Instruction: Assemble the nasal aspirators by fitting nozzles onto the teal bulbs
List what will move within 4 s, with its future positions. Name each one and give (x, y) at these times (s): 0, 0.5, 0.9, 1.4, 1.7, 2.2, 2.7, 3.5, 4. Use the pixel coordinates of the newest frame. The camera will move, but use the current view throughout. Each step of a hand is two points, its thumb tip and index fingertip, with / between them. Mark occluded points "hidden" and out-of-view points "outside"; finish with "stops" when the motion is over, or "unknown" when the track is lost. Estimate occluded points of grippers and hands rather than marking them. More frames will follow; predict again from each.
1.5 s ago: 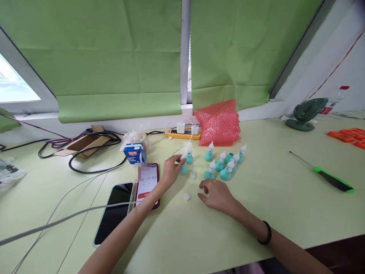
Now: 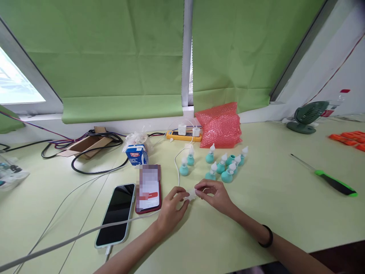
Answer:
left hand: (186, 199)/(191, 197) (186, 203)/(193, 200) (187, 201)/(191, 198) (188, 203)/(192, 196) (188, 203)/(192, 196) (187, 204)/(193, 198) (187, 206)/(195, 201) (187, 206)/(194, 201) (190, 208)/(197, 202)
right hand: (197, 192)/(195, 190) (195, 195)/(193, 197) (196, 195)/(193, 197) (195, 197)/(192, 197) (195, 197)/(190, 197) (194, 199)/(195, 193) (194, 201)/(190, 192) (194, 196)/(190, 194) (193, 197)/(192, 202)

